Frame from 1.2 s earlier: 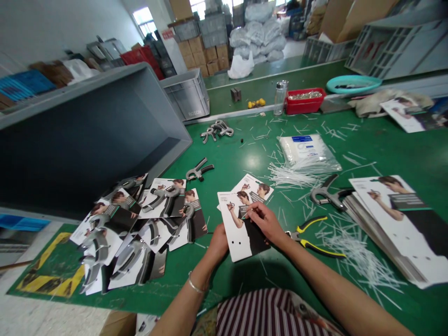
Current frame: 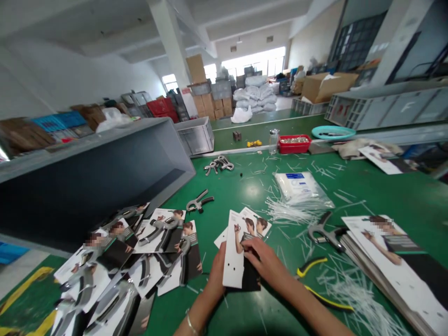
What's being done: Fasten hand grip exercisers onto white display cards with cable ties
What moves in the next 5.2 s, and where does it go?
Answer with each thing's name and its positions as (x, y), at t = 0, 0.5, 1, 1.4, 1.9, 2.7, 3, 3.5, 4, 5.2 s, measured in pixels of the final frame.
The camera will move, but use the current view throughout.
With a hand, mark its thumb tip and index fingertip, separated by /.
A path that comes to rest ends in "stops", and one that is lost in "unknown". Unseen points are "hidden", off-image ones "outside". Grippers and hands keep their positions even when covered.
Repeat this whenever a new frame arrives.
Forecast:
white printed display card: (242, 250) (243, 248) (246, 246) (249, 246) (247, 241) (251, 258) (252, 256) (257, 258) (258, 258) (250, 259)
white cable tie: (247, 241) (250, 245) (255, 245) hidden hidden hidden hidden hidden hidden hidden
white cable tie: hidden hidden hidden hidden (287, 213) (257, 236) (253, 241) (249, 233) (242, 230) hidden
left hand: (236, 253)/(237, 241) (232, 245)/(237, 238) unknown
right hand: (247, 254)/(241, 249) (249, 247)/(247, 247) (263, 245)/(265, 248) (284, 220)/(282, 221) (289, 211)/(287, 213) (257, 231)/(253, 229) (252, 238)/(246, 235) (248, 234)/(245, 235) (248, 232)/(246, 234) (241, 246)/(239, 244)

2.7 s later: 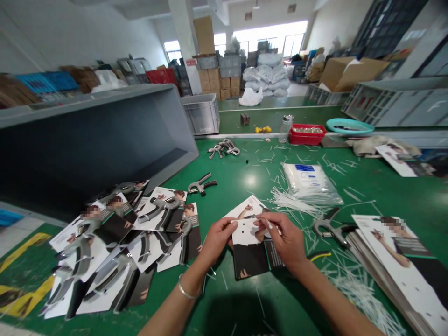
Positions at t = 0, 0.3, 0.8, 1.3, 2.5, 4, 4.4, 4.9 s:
white printed display card: (256, 245) (258, 244) (263, 247) (264, 246) (256, 247) (248, 228) (250, 228) (256, 225)
white cable tie: (267, 225) (261, 230) (256, 220) (249, 217) hidden hidden hidden hidden
left hand: (240, 222)/(241, 222) (240, 222)/(241, 220) (237, 222)/(243, 224) (236, 251)/(244, 251) (233, 230)/(232, 227) (225, 236)/(226, 236) (232, 239)/(228, 235) (239, 235)/(238, 230)
right hand: (268, 220)/(262, 217) (261, 227)/(254, 223) (255, 222)/(252, 222) (255, 220)/(252, 221) (248, 233)/(244, 231) (244, 255)/(243, 250) (244, 249)/(244, 251) (259, 241)/(257, 242)

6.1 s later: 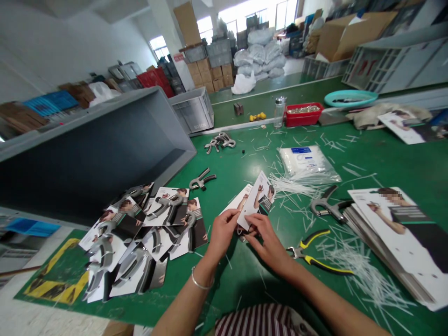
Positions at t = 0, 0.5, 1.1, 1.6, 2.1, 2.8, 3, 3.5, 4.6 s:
white printed display card: (256, 203) (266, 202) (278, 208) (278, 209) (276, 204) (246, 209) (260, 236) (270, 248) (258, 251)
white cable tie: hidden (251, 241) (255, 237) (263, 225) (282, 231) (286, 213) (304, 201) (275, 220) (253, 214)
left hand: (242, 214)/(244, 213) (257, 221)/(261, 220) (268, 213)/(267, 212) (268, 204)/(266, 199) (288, 233)/(280, 225) (231, 198)/(230, 197) (239, 205)/(240, 210) (256, 211)/(261, 212) (244, 232)/(249, 230)
right hand: (250, 236)/(247, 219) (264, 228)/(262, 214) (276, 212)/(269, 213) (275, 210)/(276, 216) (293, 207)/(293, 212) (305, 203)/(305, 207) (309, 203)/(308, 203) (279, 223)/(272, 220) (253, 219)/(251, 217)

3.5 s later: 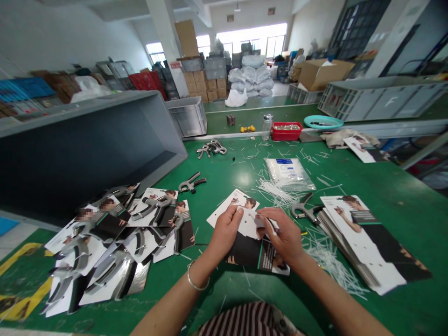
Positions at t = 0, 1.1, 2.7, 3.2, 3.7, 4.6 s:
white printed display card: (255, 243) (245, 248) (246, 226) stops
gray and black hand grip exerciser: (190, 184) (190, 184) (190, 184) (191, 182) (203, 175) (289, 215)
white cable tie: (260, 217) (242, 214) hidden hidden hidden hidden
left hand: (245, 209)/(248, 211) (233, 231)/(237, 229) (227, 236)/(222, 233) (200, 190)/(199, 184) (205, 184)/(206, 180) (239, 221)/(248, 215)
right hand: (264, 219)/(258, 216) (241, 218)/(239, 217) unknown

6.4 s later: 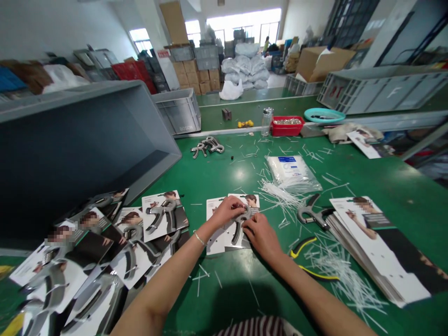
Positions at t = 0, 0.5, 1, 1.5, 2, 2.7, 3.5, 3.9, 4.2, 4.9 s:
left hand: (243, 208)/(245, 208) (244, 214)/(244, 215) (243, 214)/(244, 215) (243, 216)/(244, 217) (244, 218)/(245, 222) (233, 239)/(230, 236) (234, 234)/(236, 234) (235, 232)/(236, 232) (237, 233)/(238, 235) (237, 234)/(239, 237)
right hand: (245, 228)/(243, 227) (245, 218)/(244, 220) (244, 223)/(245, 225) (244, 222)/(245, 224) (248, 215)/(243, 211) (244, 236)/(244, 237) (241, 233)/(238, 234) (242, 233)/(245, 235) (240, 232)/(243, 235) (239, 234)/(241, 237)

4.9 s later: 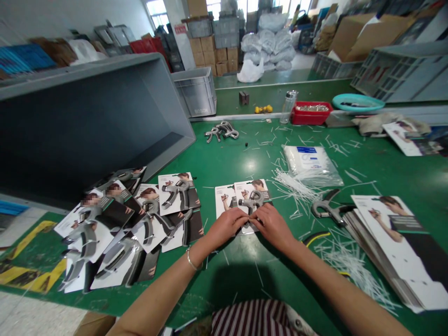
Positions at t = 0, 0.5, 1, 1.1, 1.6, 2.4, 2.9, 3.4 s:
yellow and black cutting pliers: (311, 250) (311, 250) (304, 252) (305, 252) (287, 229) (285, 240) (277, 214) (277, 216)
left hand: (247, 219)/(249, 222) (250, 222)/(248, 223) (235, 212)/(233, 208) (233, 205)/(234, 206) (251, 210)/(247, 212) (249, 216)/(245, 217) stops
right hand: (250, 219)/(251, 222) (252, 222)/(252, 222) (294, 256)/(288, 224) (312, 265)/(302, 230) (299, 231)/(293, 230) (282, 247)/(276, 232) (295, 216)/(273, 201) (287, 222)/(279, 209)

